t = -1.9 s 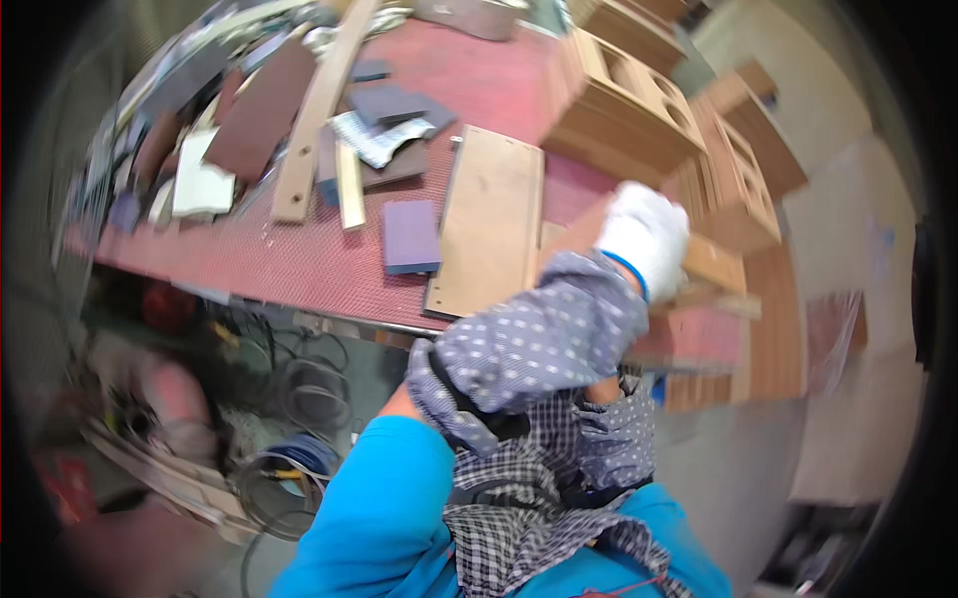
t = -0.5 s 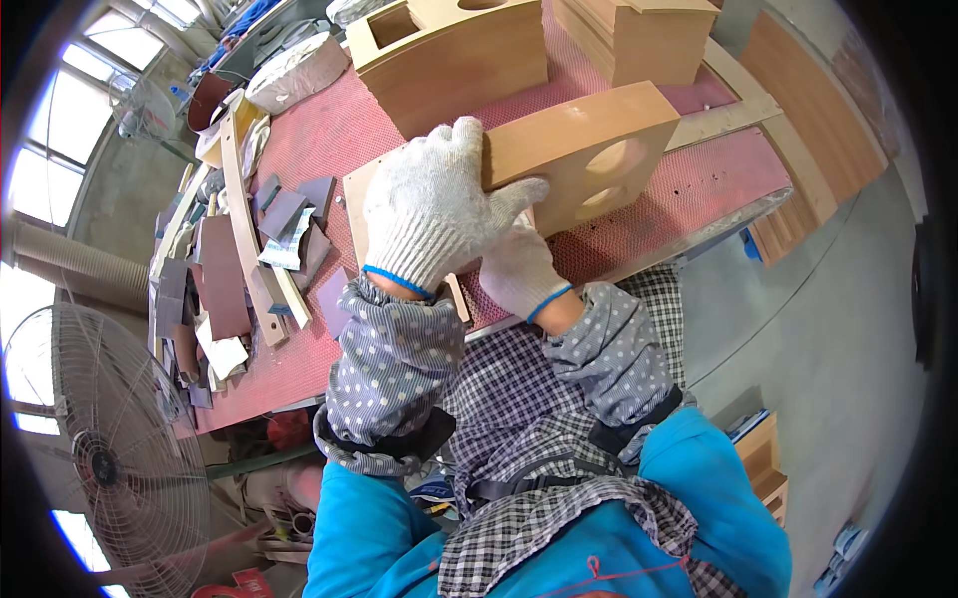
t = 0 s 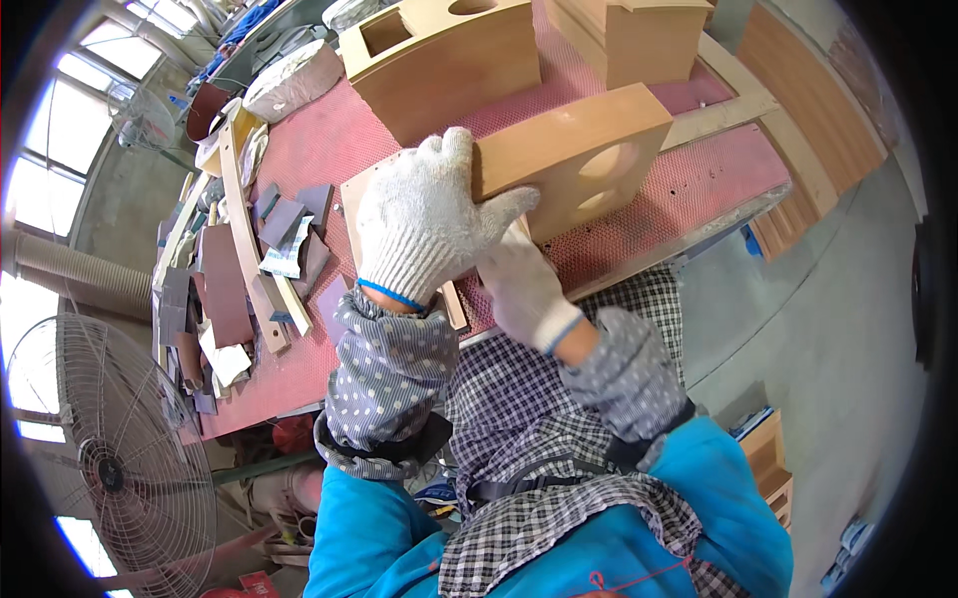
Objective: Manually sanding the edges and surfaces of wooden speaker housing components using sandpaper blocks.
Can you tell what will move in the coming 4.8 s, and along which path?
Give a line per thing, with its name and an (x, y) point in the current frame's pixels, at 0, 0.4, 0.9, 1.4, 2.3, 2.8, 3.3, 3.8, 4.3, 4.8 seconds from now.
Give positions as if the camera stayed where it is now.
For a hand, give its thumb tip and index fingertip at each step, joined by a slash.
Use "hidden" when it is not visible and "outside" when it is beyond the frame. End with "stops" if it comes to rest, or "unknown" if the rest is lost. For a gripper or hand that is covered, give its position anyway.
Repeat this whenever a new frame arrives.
small folded sandpaper piece: hidden hidden hidden hidden (516, 238) (511, 234) (507, 230) (502, 226) (495, 215) (484, 223)
left hand: (525, 197)/(455, 164) (526, 198)/(454, 166) (522, 188)/(453, 158) (520, 192)/(447, 162) (531, 199)/(459, 164) (526, 192)/(454, 158) (523, 193)/(450, 161) (513, 195)/(448, 173) (515, 189)/(452, 168) (495, 187)/(434, 164)
right hand: (489, 293)/(482, 257) (486, 288)/(480, 268) (483, 276)/(481, 252) (481, 269)/(483, 252) (497, 293)/(483, 261) (491, 283)/(490, 265) (486, 279)/(485, 264) (484, 278)/(485, 264) (474, 267)/(472, 234) (472, 276)/(467, 233)

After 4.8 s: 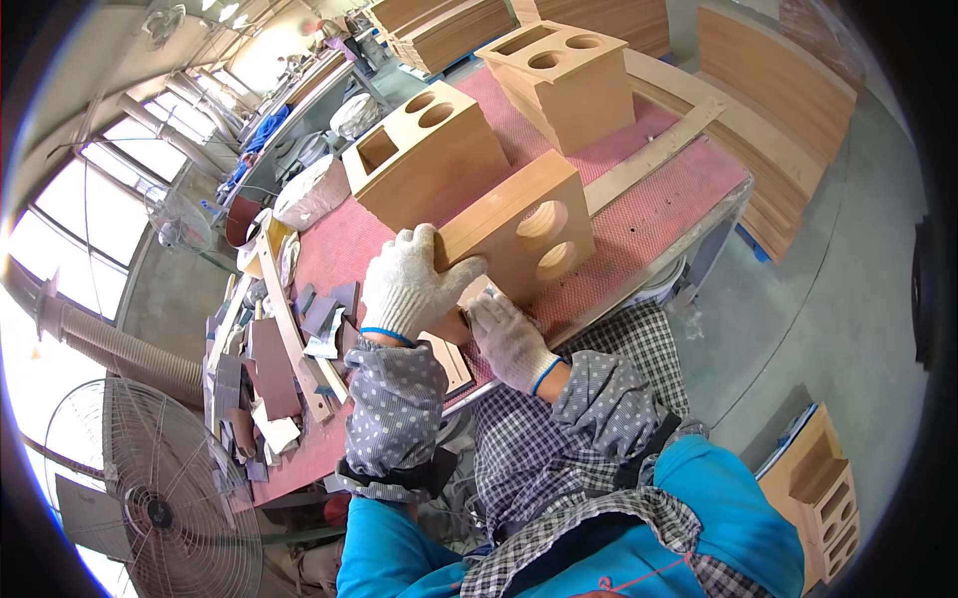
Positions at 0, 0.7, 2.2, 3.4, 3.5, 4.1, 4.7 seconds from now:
wooden speaker housing with two round holes and a rectangular slot: (501, 247) (512, 254) (471, 252) (450, 260) stops
small folded sandpaper piece: (485, 296) (479, 297) (517, 301) (506, 304) (504, 302) (499, 294) (495, 291)
left hand: (473, 264)/(426, 254) (514, 242)/(467, 212) (423, 268)/(401, 252) (392, 256)/(364, 242) (388, 253)/(362, 239) (423, 223)/(380, 200) (451, 220)/(401, 182)
right hand: (482, 342)/(473, 307) (482, 348)/(472, 315) (526, 311)/(518, 289) (510, 307)/(510, 286) (508, 306)/(509, 286) (499, 300)/(500, 280) (497, 301)/(502, 278)

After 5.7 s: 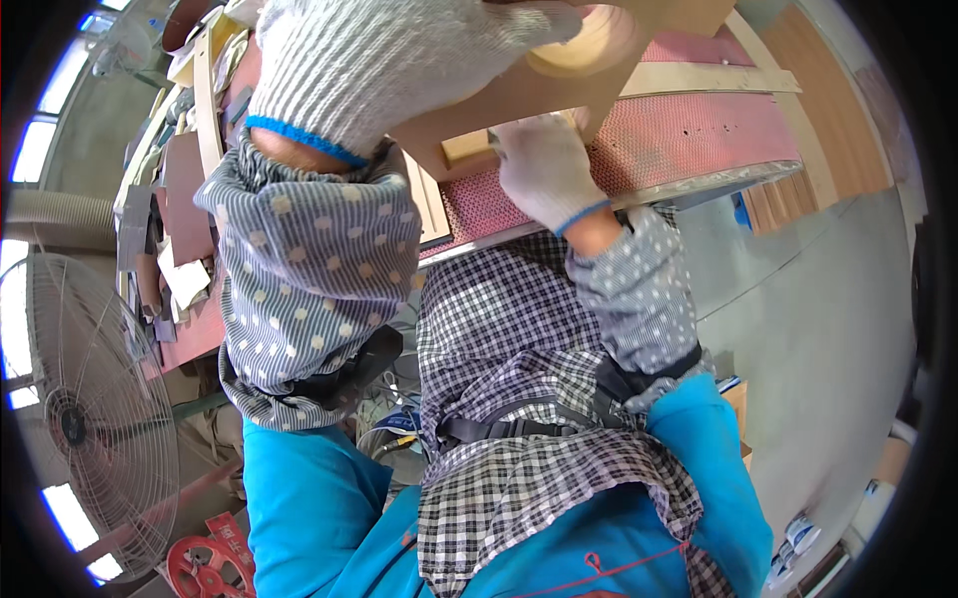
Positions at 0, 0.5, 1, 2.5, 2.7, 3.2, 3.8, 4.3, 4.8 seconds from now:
wooden speaker housing with two round holes and a rectangular slot: (512, 82) (528, 82) (524, 78) (551, 75) (541, 68) (540, 73) (535, 64) (543, 58) (525, 58)
small folded sandpaper piece: (495, 139) (501, 139) (507, 139) hidden (499, 143) (504, 143) (455, 157) (471, 147) (486, 138)
left hand: (600, 28)/outside (561, 20)/outside (570, 28)/outside (548, 24)/outside (539, 23)/outside (565, 39)/outside (541, 11)/outside (534, 4)/outside (546, 2)/outside
right hand: (511, 162)/(512, 135) (506, 150)/(518, 145) (531, 156)/(538, 136) (511, 147)/(520, 121) (508, 164)/(508, 130) (514, 163)/(512, 133) (467, 188)/(467, 142) (457, 183)/(463, 153) (466, 201)/(467, 158)

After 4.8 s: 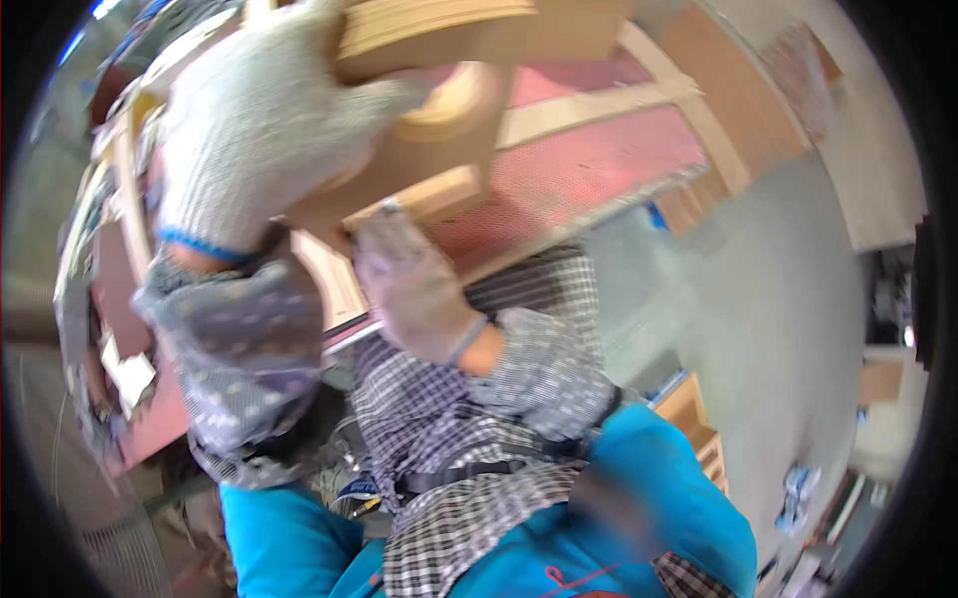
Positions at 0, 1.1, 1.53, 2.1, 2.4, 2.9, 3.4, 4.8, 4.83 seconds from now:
wooden speaker housing with two round holes and a rectangular slot: (401, 138) (392, 151) (407, 148) (411, 149) (419, 146) (409, 148) (410, 151) (398, 159) (406, 156)
small folded sandpaper piece: (383, 208) (373, 214) (385, 210) (381, 212) (379, 213) (374, 217) (369, 222) hidden hidden
left hand: (417, 74)/(369, 14) (454, 81)/(360, 34) (449, 93)/(350, 60) (457, 85)/(353, 42) (453, 84)/(352, 39) (453, 93)/(354, 43) (428, 95)/(358, 41) (456, 90)/(373, 32) (454, 90)/(372, 34)
right hand: (373, 274)/(368, 231) (377, 265)/(371, 233) (380, 269)/(377, 241) (383, 257)/(389, 237) (381, 264)/(376, 234) (374, 260)/(375, 231) (370, 270)/(368, 227) (378, 233)/(381, 211) (380, 229)/(384, 211)

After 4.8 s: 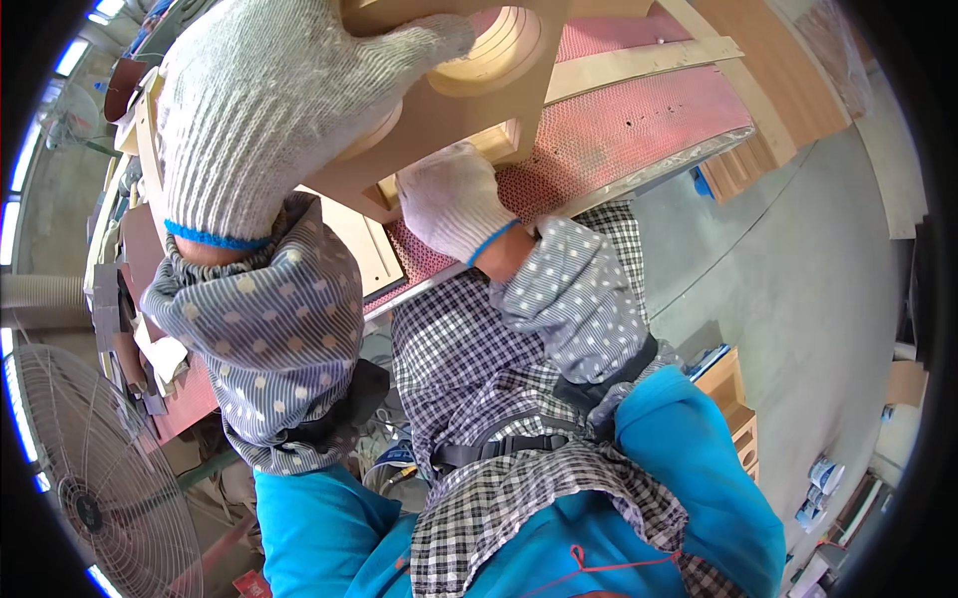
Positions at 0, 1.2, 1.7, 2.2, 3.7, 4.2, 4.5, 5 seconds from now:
wooden speaker housing with two round holes and a rectangular slot: (428, 109) (432, 107) (434, 108) (437, 107) (448, 102) stops
left hand: (476, 34)/outside outside outside (483, 8)/outside (468, 41)/outside (466, 42)/outside (430, 46)/(359, 3) (427, 42)/(355, 1)
right hand: (410, 194)/(414, 175) (433, 187)/(442, 158) (448, 182)/(454, 164) (450, 198)/(450, 166) (449, 162)/(462, 165) (448, 180)/(447, 164) (450, 170)/(453, 162) (450, 175)/(456, 160)

